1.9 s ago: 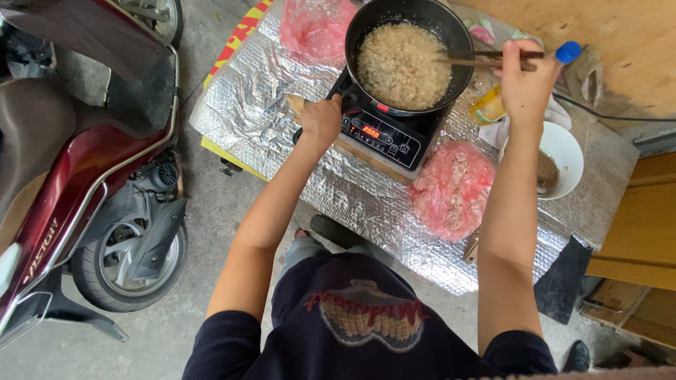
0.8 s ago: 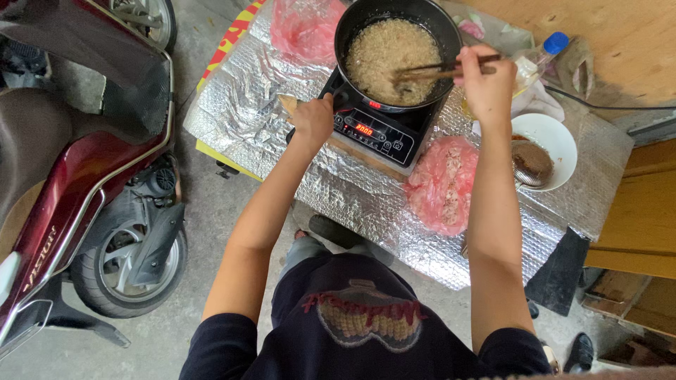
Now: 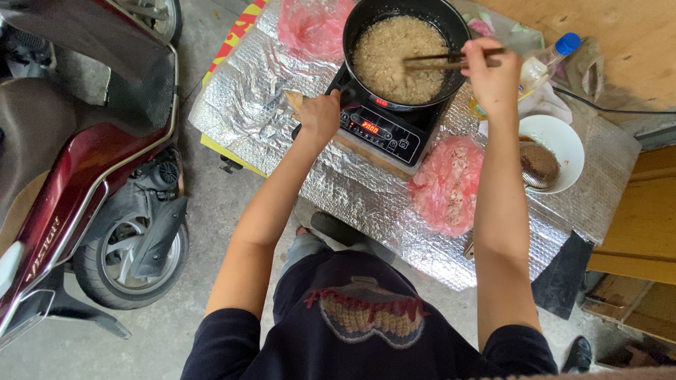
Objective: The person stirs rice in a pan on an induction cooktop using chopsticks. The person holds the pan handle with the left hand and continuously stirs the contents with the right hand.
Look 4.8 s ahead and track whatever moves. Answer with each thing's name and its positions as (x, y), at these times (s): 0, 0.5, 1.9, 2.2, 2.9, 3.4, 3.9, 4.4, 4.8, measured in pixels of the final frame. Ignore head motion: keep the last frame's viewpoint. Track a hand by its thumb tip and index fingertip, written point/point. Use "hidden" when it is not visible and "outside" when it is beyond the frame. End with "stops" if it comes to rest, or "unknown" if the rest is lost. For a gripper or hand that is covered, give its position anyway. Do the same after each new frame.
pair of wooden chopsticks: (454, 60) (462, 48) (416, 78) (415, 82) (447, 52) (437, 23) (416, 18) (423, 37) (412, 50)
right hand: (473, 42)/(467, 48) (480, 38)/(474, 40) (412, 90)/(415, 89) (408, 97)/(411, 97) (463, 43)/(461, 48) (456, 3)/(451, 13) outside/(434, 10) (449, 16)/(439, 22) (431, 39)/(428, 48)

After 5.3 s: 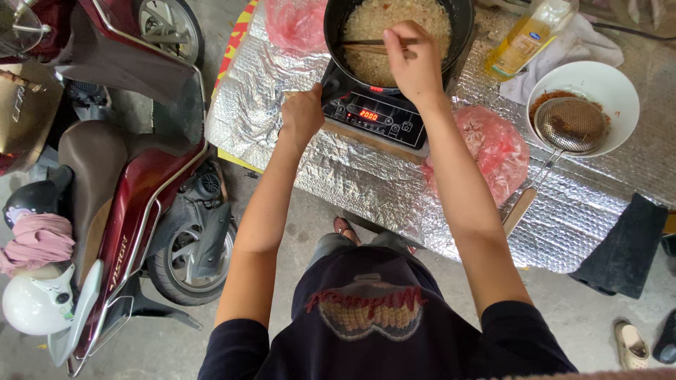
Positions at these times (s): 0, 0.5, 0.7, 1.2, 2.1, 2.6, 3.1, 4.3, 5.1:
pair of wooden chopsticks: (377, 45) (389, 46) (388, 41) (384, 19) outside outside (413, 42) (458, 21) (457, 21)
right hand: (388, 33)/(391, 46) (399, 27)/(402, 45) (407, 24)/(404, 42) (393, 1)/(392, 15) outside outside (433, 7)/(429, 13) (460, 12)/(462, 13) (473, 11)/(472, 15)

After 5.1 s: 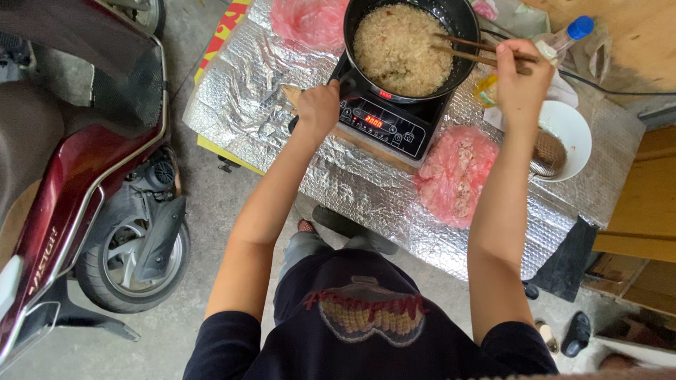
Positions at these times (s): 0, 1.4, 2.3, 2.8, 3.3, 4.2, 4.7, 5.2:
pair of wooden chopsticks: (485, 53) (415, 83) (452, 92) (454, 66) (464, 47) (418, 61) (441, 65) (456, 65)
left hand: (329, 98)/(331, 92) (322, 90)/(323, 87) (322, 101)/(326, 89) (312, 104)/(314, 97) (309, 107)/(313, 100) (313, 101)/(316, 98) (310, 105)/(314, 99) (310, 106)/(313, 98)
right hand: (502, 49)/(498, 51) (407, 84)/(413, 87) (458, 83)/(458, 85) (472, 62)/(465, 65) (483, 38)/(481, 41) (447, 37)/(439, 49) (460, 58)/(456, 58) (488, 47)/(480, 53)

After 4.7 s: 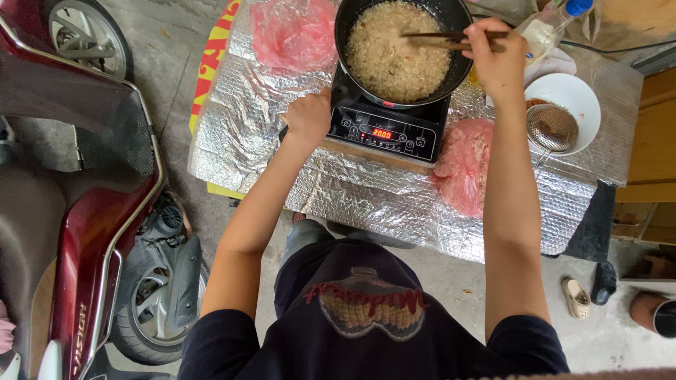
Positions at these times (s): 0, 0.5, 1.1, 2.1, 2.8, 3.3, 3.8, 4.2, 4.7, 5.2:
pair of wooden chopsticks: (455, 40) (474, 39) (427, 61) (492, 47) (459, 49) (400, 68) (471, 51) (422, 77) (463, 69) (463, 59)
left hand: (318, 107)/(320, 100) (318, 108)/(320, 99) (317, 108)/(320, 98) (318, 106)/(320, 98) (324, 118)/(325, 89) (321, 114)/(325, 90) (328, 105)/(329, 98) (324, 109)/(330, 87) stops
right hand: (476, 29)/(470, 30) (510, 14)/(499, 21) (454, 42)/(447, 48) (511, 27)/(507, 33) (481, 43)/(475, 46) (417, 63)/(416, 67) (481, 45)/(480, 44) (448, 70)/(443, 69) (477, 60)/(477, 61) (489, 45)/(484, 50)

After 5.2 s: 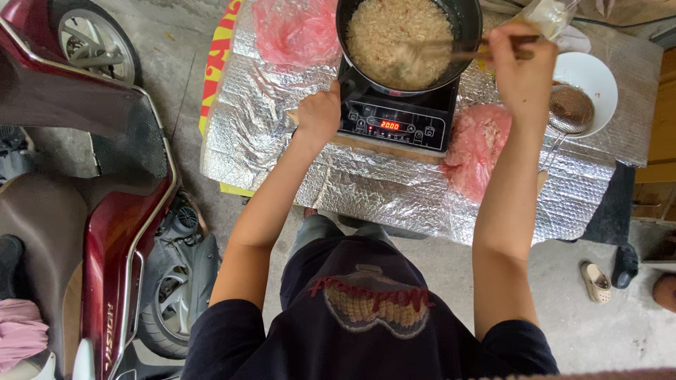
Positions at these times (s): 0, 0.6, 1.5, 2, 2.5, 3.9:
pair of wooden chopsticks: (467, 49) (418, 59) outside outside outside (492, 40)
right hand: (493, 33)/(489, 38) (452, 41)/(446, 44) outside outside outside (521, 28)/(515, 32)

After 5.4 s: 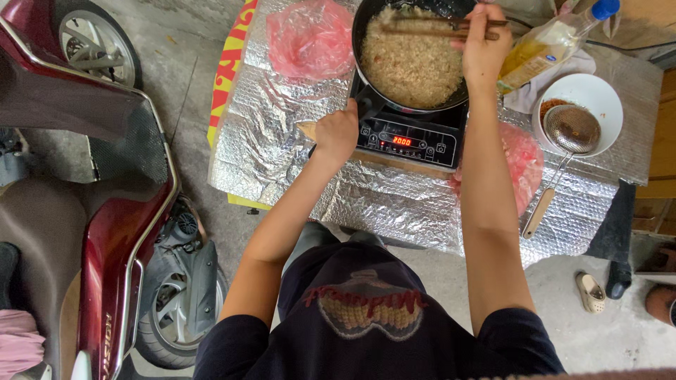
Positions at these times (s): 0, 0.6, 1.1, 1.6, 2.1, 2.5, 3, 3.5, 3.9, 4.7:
pair of wooden chopsticks: (444, 28) (484, 61) (503, 65) (482, 79) (499, 82) (461, 72) (487, 60) (477, 51) (452, 44) (461, 85)
right hand: (481, 9)/(470, 17) (508, 51)/(503, 55) (527, 56)/(522, 61) (514, 61)/(504, 65) (518, 62)/(514, 69) (494, 64)/(487, 65) (524, 44)/(513, 49) (513, 28)/(504, 35) (478, 38)/(472, 41) (500, 67)/(493, 71)

